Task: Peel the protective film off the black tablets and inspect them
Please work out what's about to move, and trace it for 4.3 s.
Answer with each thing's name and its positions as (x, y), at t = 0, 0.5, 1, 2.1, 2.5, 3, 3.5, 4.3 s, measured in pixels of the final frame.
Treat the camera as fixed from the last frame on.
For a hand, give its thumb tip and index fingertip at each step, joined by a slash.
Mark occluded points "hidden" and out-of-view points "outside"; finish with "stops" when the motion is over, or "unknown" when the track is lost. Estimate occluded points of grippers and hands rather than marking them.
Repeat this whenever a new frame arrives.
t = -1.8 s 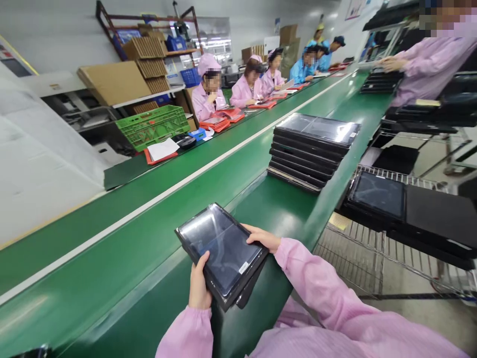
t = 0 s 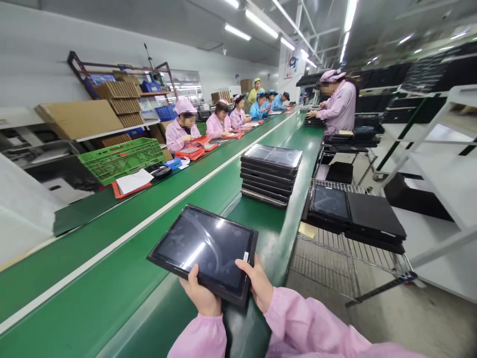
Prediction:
pair of black tablets: (205, 251) (201, 225) (278, 123) (273, 140) (272, 145) stops
left hand: (195, 264)/(191, 260) (207, 244)/(184, 239) (233, 246)/(224, 240) (235, 248)/(228, 243) stops
right hand: (237, 259)/(242, 247) (249, 231)/(248, 225) (308, 123)/(306, 126) unknown

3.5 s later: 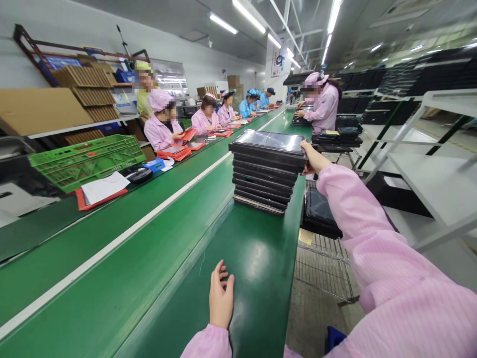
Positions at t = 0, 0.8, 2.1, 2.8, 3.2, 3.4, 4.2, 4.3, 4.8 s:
left hand: (229, 273)/(223, 262) (228, 273)/(222, 262) (229, 274)/(221, 262) (228, 273)/(221, 263) (228, 274)/(221, 263) (229, 274)/(221, 263) (229, 274)/(221, 263) (227, 273)/(220, 263) (229, 154)/(223, 149)
right hand: (302, 144)/(296, 152) (277, 197)/(298, 171) (293, 170)/(298, 166) (288, 159)/(297, 141) (290, 156)/(305, 142) (291, 157)/(315, 143) (305, 159)/(306, 150) (313, 160)/(312, 152) (310, 137)/(310, 134)

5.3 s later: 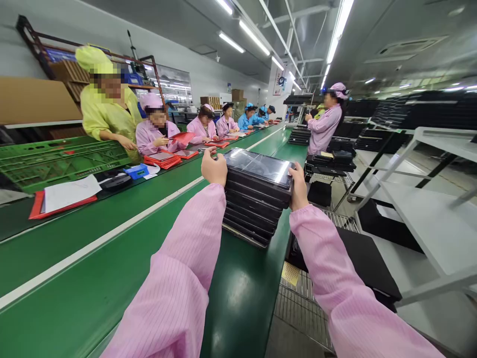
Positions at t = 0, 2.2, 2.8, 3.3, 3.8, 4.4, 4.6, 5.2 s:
pair of black tablets: (258, 169) (265, 162) (270, 160) (262, 159) (262, 159) hidden hidden hidden
stack of black tablets: (252, 211) (257, 197) (261, 196) (254, 190) stops
left hand: (219, 156)/(217, 150) (266, 212)/(242, 213) (257, 215)/(242, 213) (232, 248)/(225, 238) outside/(184, 351) unknown

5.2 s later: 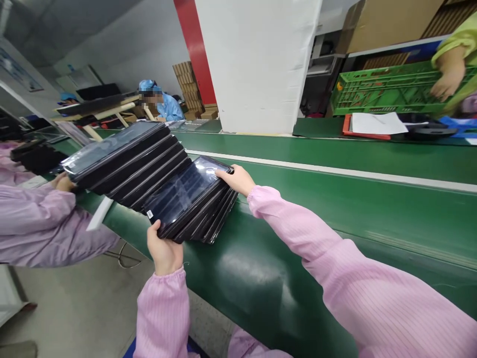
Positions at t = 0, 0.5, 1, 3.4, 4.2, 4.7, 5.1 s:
black tablet with white label: (186, 194) (279, 244) (348, 271) (351, 277) (368, 284) (373, 291) (371, 288)
black tablet with white label: hidden (197, 203) (197, 203) (294, 238) (295, 253) stops
clear protective film: hidden (197, 203) (197, 203) (294, 238) (295, 253) stops
clear protective film: (186, 194) (279, 244) (348, 271) (351, 277) (368, 284) (373, 291) (371, 288)
left hand: (160, 219)/(162, 222) (258, 281)/(256, 270) (357, 324)/(356, 352) (244, 243)/(241, 252) (272, 246)/(266, 230) (273, 250)/(267, 232) (272, 253)/(265, 233)
right hand: (214, 172)/(222, 174) (323, 222)/(314, 205) (375, 234)/(359, 222) (311, 206)/(308, 202) (394, 289)/(392, 264) (399, 299)/(398, 272) (398, 298)/(398, 272)

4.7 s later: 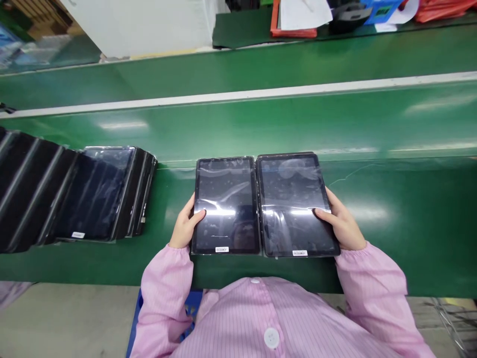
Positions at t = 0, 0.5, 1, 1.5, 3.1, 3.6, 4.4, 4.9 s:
black tablet with white label: (226, 205) (224, 207) (226, 208) (222, 206) (212, 198) (213, 198) (223, 208) hidden
clear protective film: (226, 205) (224, 207) (229, 208) (227, 207) hidden hidden (236, 208) (236, 218)
left hand: (206, 208)/(201, 189) (205, 212)/(198, 192) (204, 238)/(194, 216) (212, 251)/(196, 220) (212, 259)/(189, 217) (186, 247)/(189, 219) (191, 257)/(195, 223) unknown
right hand: (312, 206)/(315, 183) (311, 206)/(314, 182) (262, 170)/(260, 147) (240, 163)/(243, 159) unknown

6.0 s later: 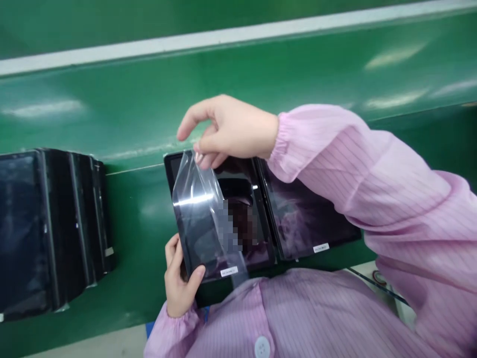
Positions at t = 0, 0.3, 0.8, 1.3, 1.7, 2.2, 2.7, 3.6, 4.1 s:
black tablet with white label: (220, 214) (221, 213) (221, 212) (224, 212) (231, 222) stops
clear protective film: (206, 214) (185, 226) (181, 223) (216, 212) (222, 217) (228, 218) (236, 224) stops
clear protective film: (309, 207) (309, 207) (309, 207) (309, 207) (309, 207) (309, 207) (309, 207) (347, 208) (330, 195)
left hand: (202, 261)/(186, 233) (202, 261)/(184, 233) (202, 262)/(184, 231) (200, 261)/(171, 239) (248, 244)/(260, 218) (255, 216)/(252, 187) (275, 235)/(277, 203) (365, 275)/(352, 267) (365, 277)/(349, 271)
right hand: (197, 152)/(181, 145) (207, 142)/(192, 130) (213, 141)/(200, 121) (252, 132)/(242, 113) (332, 146)/(327, 130) (354, 190)/(347, 181) (308, 263)/(297, 252) (338, 147)/(321, 139) (305, 134)/(277, 133)

